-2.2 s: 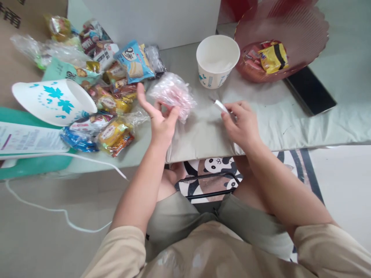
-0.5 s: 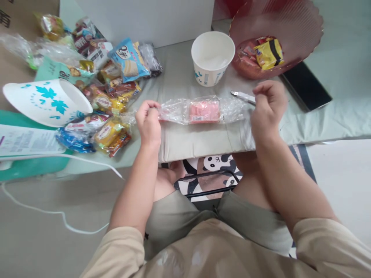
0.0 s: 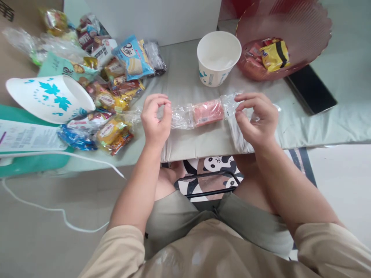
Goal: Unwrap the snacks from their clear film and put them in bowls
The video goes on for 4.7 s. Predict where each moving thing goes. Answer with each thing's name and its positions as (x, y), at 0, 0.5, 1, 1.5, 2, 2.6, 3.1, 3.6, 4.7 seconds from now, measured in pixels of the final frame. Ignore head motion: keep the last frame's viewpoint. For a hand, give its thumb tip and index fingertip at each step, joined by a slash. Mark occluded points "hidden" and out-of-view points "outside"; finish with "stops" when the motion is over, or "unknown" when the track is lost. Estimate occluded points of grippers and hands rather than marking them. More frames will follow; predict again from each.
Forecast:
pink snack packet: (208, 113) (208, 116) (208, 117) (209, 121) (277, 35) (271, 34) stops
clear plastic film: (200, 114) (203, 119) (196, 119) (198, 109) (205, 114) (194, 120) (217, 121) (218, 123) (227, 114)
left hand: (171, 104)/(170, 106) (178, 132)/(180, 134) (174, 120)/(166, 116) (170, 108)/(167, 115) (168, 106)/(166, 108) (164, 107)/(160, 115) (184, 126)/(183, 114) (186, 114)/(185, 116) (196, 105)/(178, 89)

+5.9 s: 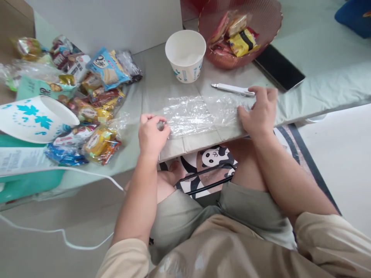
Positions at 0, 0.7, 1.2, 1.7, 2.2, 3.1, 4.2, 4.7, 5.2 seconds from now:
clear plastic film: (200, 114) (186, 119) (185, 112) (188, 112) (186, 118) (185, 112) (187, 112) (196, 62) hidden
left hand: (166, 127)/(167, 123) (155, 114)/(145, 102) (174, 109)/(174, 103) (180, 114)/(176, 104) (161, 100)/(172, 116) (180, 114)/(179, 113) (187, 111)/(184, 104) (163, 106)/(164, 108) (158, 106)/(158, 113)
right hand: (242, 107)/(248, 92) (192, 117)/(198, 114) (193, 108)/(198, 111) (194, 105)/(197, 112) (194, 116)/(197, 119) (191, 106)/(194, 96) (187, 107)/(192, 107) (194, 73)/(202, 69) unknown

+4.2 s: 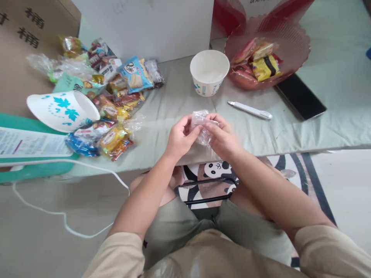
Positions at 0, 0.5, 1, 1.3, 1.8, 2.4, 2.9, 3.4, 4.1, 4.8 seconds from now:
white utility knife: (250, 110) (250, 110) (250, 110) (250, 110) (250, 110) (250, 110) (247, 108) (201, 119) (203, 111) (229, 114)
clear plastic film: (202, 127) (220, 82) hidden hidden hidden hidden hidden hidden hidden hidden
blue and yellow snack packets: (134, 76) (134, 76) (134, 76) (132, 79) (176, 71) (205, 115) (189, 110) (189, 107) (195, 108) (186, 111)
clear plastic film: hidden hidden hidden hidden (157, 75) (201, 111) (188, 105) (188, 103) (193, 104) (182, 108)
left hand: (203, 126)/(200, 117) (181, 116)/(181, 118) (176, 116)/(174, 122) (169, 118)/(167, 122) (172, 118)/(173, 123) (192, 114)/(193, 111) (194, 120)/(188, 112) (198, 125)/(194, 116) (196, 119)/(195, 116) (188, 116)/(172, 107)
right hand: (204, 123)/(208, 123) (216, 92)/(225, 90) unknown

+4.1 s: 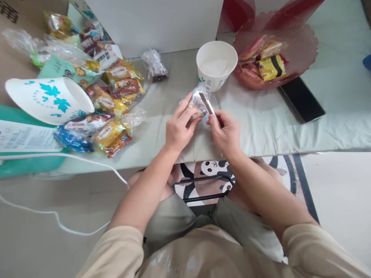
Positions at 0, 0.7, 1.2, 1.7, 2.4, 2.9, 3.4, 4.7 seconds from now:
white utility knife: (209, 109) (232, 114) (258, 113) stops
blue and yellow snack packets: (198, 105) (189, 108) (199, 115) (200, 115) (201, 118) (201, 118) (201, 118) (252, 99)
clear plastic film: (198, 101) (185, 104) (197, 113) (201, 113) (201, 121) (196, 124) (200, 128) (206, 130)
left hand: (201, 117)/(198, 113) (191, 113)/(175, 102) (185, 116)/(181, 111) unknown
right hand: (209, 114)/(205, 117) (229, 117)/(229, 114) (223, 120)/(229, 104) (245, 112)/(245, 99) (219, 140)/(216, 142) (212, 127)/(216, 113) (207, 125)/(206, 112) (235, 112)/(255, 88)

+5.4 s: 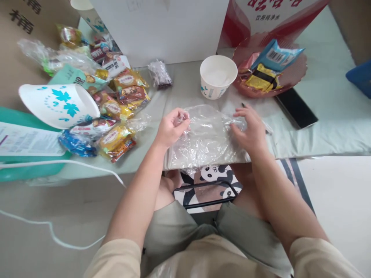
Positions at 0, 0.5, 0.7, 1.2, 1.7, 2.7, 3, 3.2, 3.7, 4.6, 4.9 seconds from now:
clear plastic film: (204, 139) (216, 134) (216, 129) (210, 126) (216, 113) (204, 136) (197, 139) (199, 136) (208, 142) (212, 123) (211, 127)
left hand: (191, 122)/(188, 119) (182, 118)/(172, 113) (176, 110)/(166, 108) (181, 114)/(181, 113) (173, 115)/(170, 117) (178, 120)/(174, 112) (175, 108)/(171, 114) (179, 121)/(173, 110) (187, 129)/(182, 114) (206, 127)/(205, 125) (199, 128)/(199, 126)
right hand: (231, 127)/(233, 116) (241, 123)/(248, 117) (251, 112)/(253, 117) (242, 120)/(241, 114) (262, 123)/(256, 128) (249, 145)/(253, 161) (231, 149)/(222, 147) (223, 151)/(221, 153) (228, 133)/(231, 113) (220, 122)/(222, 122) (222, 124)/(220, 130)

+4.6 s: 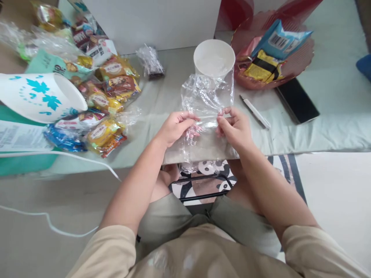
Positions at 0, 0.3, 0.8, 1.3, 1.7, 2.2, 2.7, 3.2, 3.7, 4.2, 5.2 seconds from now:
clear plastic film: (206, 117) (204, 122) (201, 127) (199, 127) (202, 126) (202, 128) (210, 116) (206, 124) hidden hidden hidden
film-wrapped dark brown snack: (150, 62) (150, 62) (150, 62) (150, 62) (150, 62) (150, 62) (150, 62) (150, 62) (150, 62) (150, 62) (200, 117)
left hand: (199, 122)/(199, 120) (192, 123)/(192, 120) (182, 109)/(186, 118) (191, 122)/(183, 103) (196, 127)/(198, 117) (185, 118)/(188, 123) (202, 122)/(198, 109) (205, 117)/(202, 116) (182, 105)/(182, 109) (174, 103)/(173, 108) (198, 128)/(190, 96)
right hand: (214, 117)/(217, 117) (216, 119)/(214, 125) (218, 122)/(210, 122) unknown

